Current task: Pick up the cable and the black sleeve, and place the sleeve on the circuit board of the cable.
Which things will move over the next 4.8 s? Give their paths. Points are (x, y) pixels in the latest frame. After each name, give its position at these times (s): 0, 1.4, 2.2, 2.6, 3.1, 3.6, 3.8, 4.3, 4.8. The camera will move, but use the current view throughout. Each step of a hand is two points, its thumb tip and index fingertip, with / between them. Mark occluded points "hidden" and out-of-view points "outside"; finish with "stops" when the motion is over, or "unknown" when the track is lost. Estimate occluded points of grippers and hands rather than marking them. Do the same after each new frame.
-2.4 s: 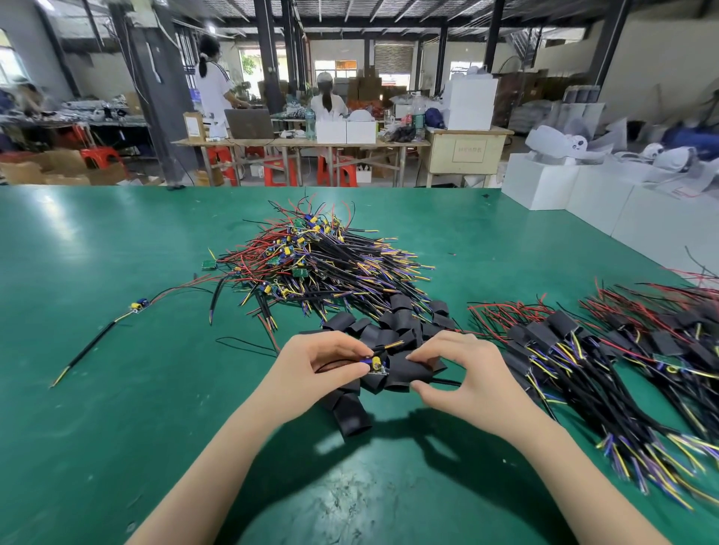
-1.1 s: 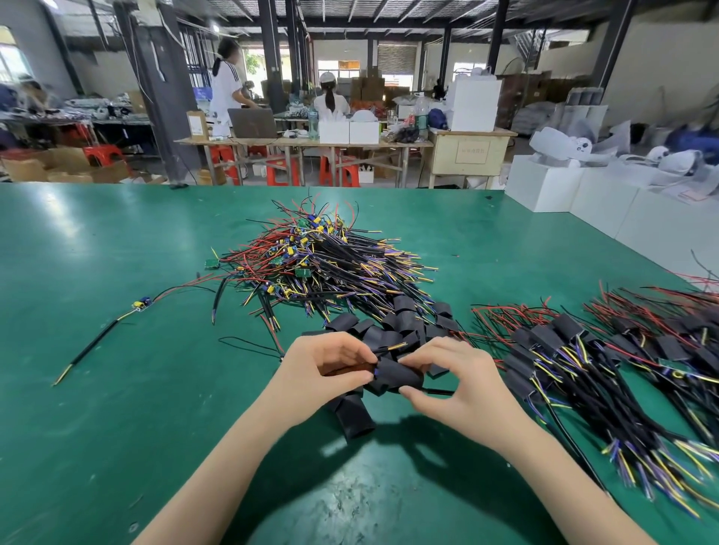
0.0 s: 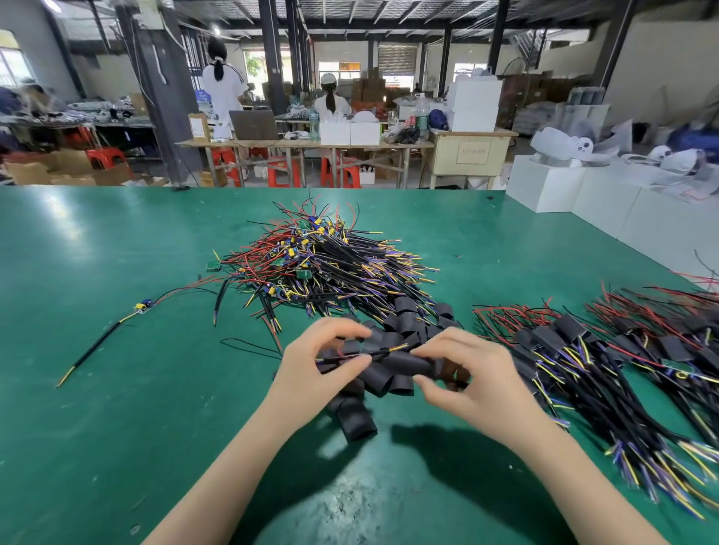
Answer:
cable with small circuit board: hidden hidden hidden (289, 306) (325, 373) (324, 375) (323, 371) (317, 366) (315, 367)
left hand: (365, 359)/(370, 338) (300, 313)/(311, 294) (280, 300)/(280, 296) (316, 295)/(333, 283) (346, 377)/(354, 374) (350, 379)/(354, 376) (347, 375)/(351, 371) (341, 367)/(345, 363) (341, 366)/(344, 363)
right hand: (419, 380)/(412, 360) (436, 374)/(440, 358) (419, 378)/(438, 371) (412, 381)/(419, 363) (427, 391)/(433, 375) (436, 401)/(448, 373) (438, 381)/(439, 368) (445, 375)/(429, 359) (411, 386)/(407, 372)

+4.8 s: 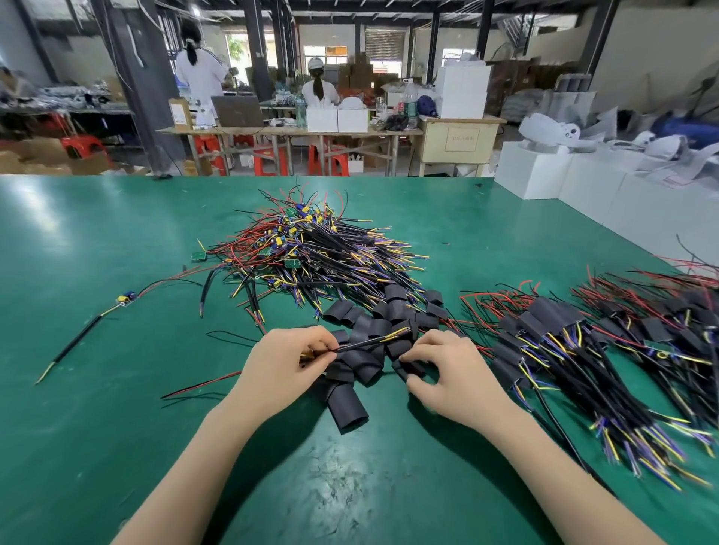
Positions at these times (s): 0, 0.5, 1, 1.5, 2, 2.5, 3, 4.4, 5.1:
cable with small circuit board: (306, 356) (306, 357) (304, 355) (304, 356) (358, 371) (364, 375) (367, 356) stops
black sleeve: (407, 366) (414, 370) (429, 333) (424, 335) (391, 366) (398, 367) (396, 357) (385, 357) (385, 353)
left hand: (331, 355)/(334, 351) (331, 357)/(335, 351) (330, 354)/(334, 351) (332, 357)/(338, 354) (368, 382)/(382, 331) (346, 380)/(349, 376) (346, 350)/(353, 349) (356, 362)/(356, 350) (359, 362)/(357, 349)
right hand: (402, 373)/(398, 359) (408, 382)/(406, 347) (430, 347)/(426, 314) (430, 354)/(419, 327) (398, 381)/(385, 351) (401, 382)/(386, 351) (396, 370)/(387, 341) (382, 370)/(380, 340) (380, 366)/(382, 327)

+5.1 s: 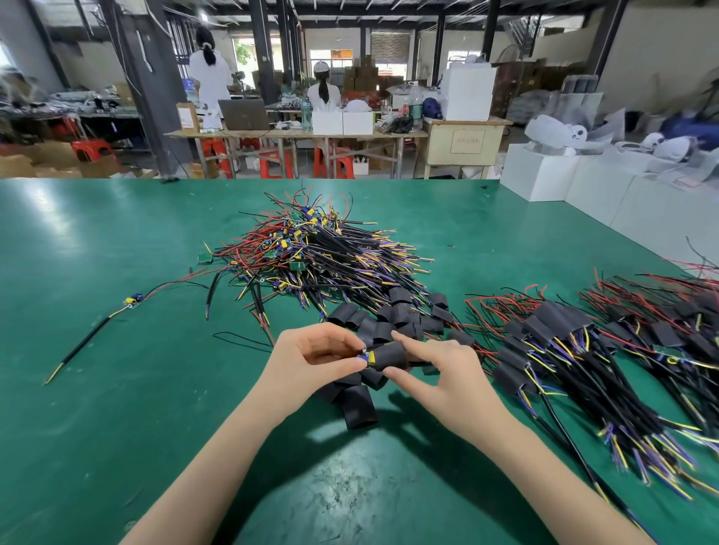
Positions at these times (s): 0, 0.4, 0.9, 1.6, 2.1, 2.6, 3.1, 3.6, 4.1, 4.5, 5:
left hand: (363, 366)/(361, 353) (364, 361)/(360, 350) (362, 363)/(360, 351) (365, 364)/(361, 352) (370, 359)/(365, 340) (370, 365)/(374, 347) (372, 366)/(372, 344) (361, 351)/(360, 341) (366, 355)/(364, 351) (368, 357)/(364, 352) (374, 363)/(374, 356)
right hand: (384, 369)/(386, 330) (388, 378)/(387, 346) (387, 375)/(385, 347) (379, 379)/(383, 356) (388, 368)/(385, 333) (388, 373)/(377, 356) (392, 350)/(384, 323) (400, 355)/(384, 343) (406, 354)/(388, 347) (388, 357)/(381, 340) (382, 361)/(378, 349)

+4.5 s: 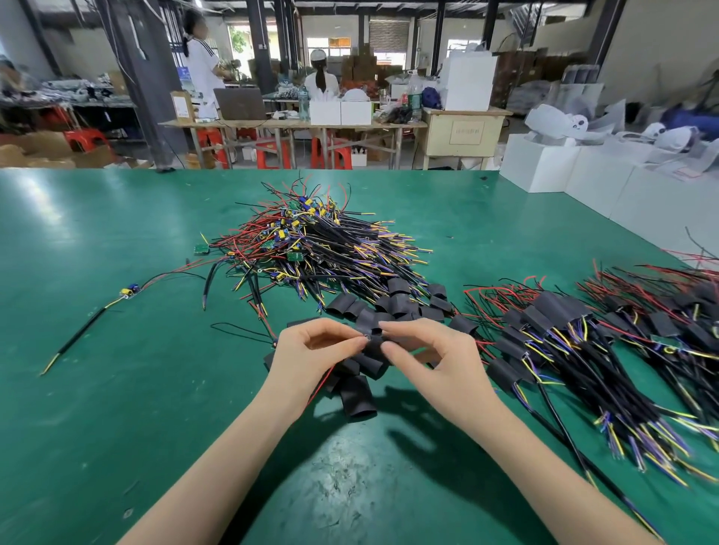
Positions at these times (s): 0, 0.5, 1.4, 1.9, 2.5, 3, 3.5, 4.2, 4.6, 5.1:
cable with small circuit board: (376, 345) (378, 347) (376, 341) (379, 328) (483, 277) hidden hidden hidden hidden hidden
black sleeve: (376, 345) (381, 347) (376, 341) (379, 328) (483, 277) hidden hidden hidden hidden hidden
left hand: (367, 346)/(363, 341) (373, 352)/(373, 345) (359, 338)/(357, 334) (358, 345)/(360, 320) (339, 323)/(342, 299) (319, 315)/(325, 303) (303, 313)/(312, 297) (302, 274)/(306, 272) (261, 268)/(280, 254) (283, 289)/(274, 293)
right hand: (387, 346)/(380, 329) (381, 351)/(377, 338) (393, 349)/(386, 327) (395, 336)/(393, 305) (488, 290)/(499, 273) (530, 289)/(538, 277) (422, 365)/(419, 343) (417, 346)/(415, 330) (406, 346)/(396, 323) (407, 348)/(416, 342)

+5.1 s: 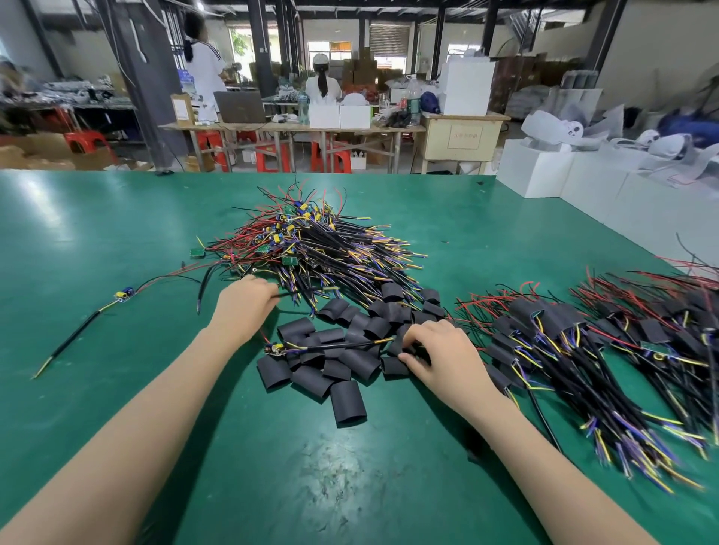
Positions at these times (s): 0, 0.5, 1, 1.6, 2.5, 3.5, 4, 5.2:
cable with small circuit board: hidden (269, 275) (283, 334) (284, 340) (285, 345) (293, 334) (360, 371) (361, 374)
black sleeve: hidden (409, 348) (411, 357) (412, 335) (398, 358) (401, 358) (396, 366) (387, 371)
left hand: (277, 293)/(268, 297) (295, 266)/(306, 256) (311, 332)/(323, 331) (316, 341)/(330, 339) (316, 349)/(329, 351) (320, 330)/(334, 334) (379, 386)/(378, 352) (352, 381)/(357, 364)
right hand: (399, 353)/(408, 347) (401, 356)/(399, 337) (410, 362)/(402, 350) (417, 345)/(408, 321) (412, 370)/(394, 344) (408, 372)/(395, 336) (387, 393)/(382, 361) (382, 387)/(373, 356)

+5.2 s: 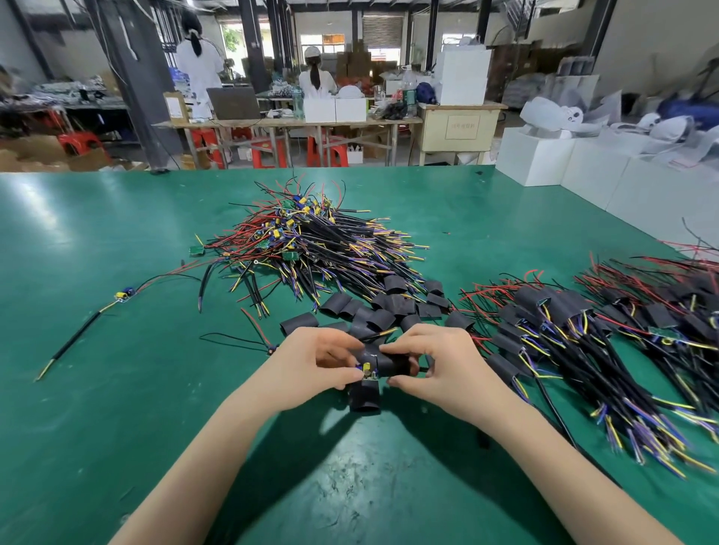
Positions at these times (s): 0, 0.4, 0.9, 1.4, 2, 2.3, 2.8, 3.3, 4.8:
cable with small circuit board: (367, 367) (374, 356) (372, 352) (373, 348) (369, 338) (372, 343) (376, 337) (378, 333) hidden
black sleeve: (393, 363) (402, 359) (400, 357) (395, 355) (387, 339) (381, 342) (381, 334) (379, 332) hidden
left hand: (358, 375)/(362, 357) (366, 363)/(371, 348) (365, 359)/(369, 345) (366, 355)/(369, 343) (364, 350)/(362, 333) (366, 354)/(363, 336) (361, 353)/(369, 326) (364, 352)/(368, 331) (299, 274)/(318, 237)
right hand: (389, 380)/(379, 348) (394, 371)/(389, 343) (393, 376)/(387, 345) (393, 375)/(387, 345) (391, 364)/(402, 344) (382, 369)/(392, 354) (377, 359)/(388, 305) (374, 355)/(377, 305) (422, 369)/(447, 342)

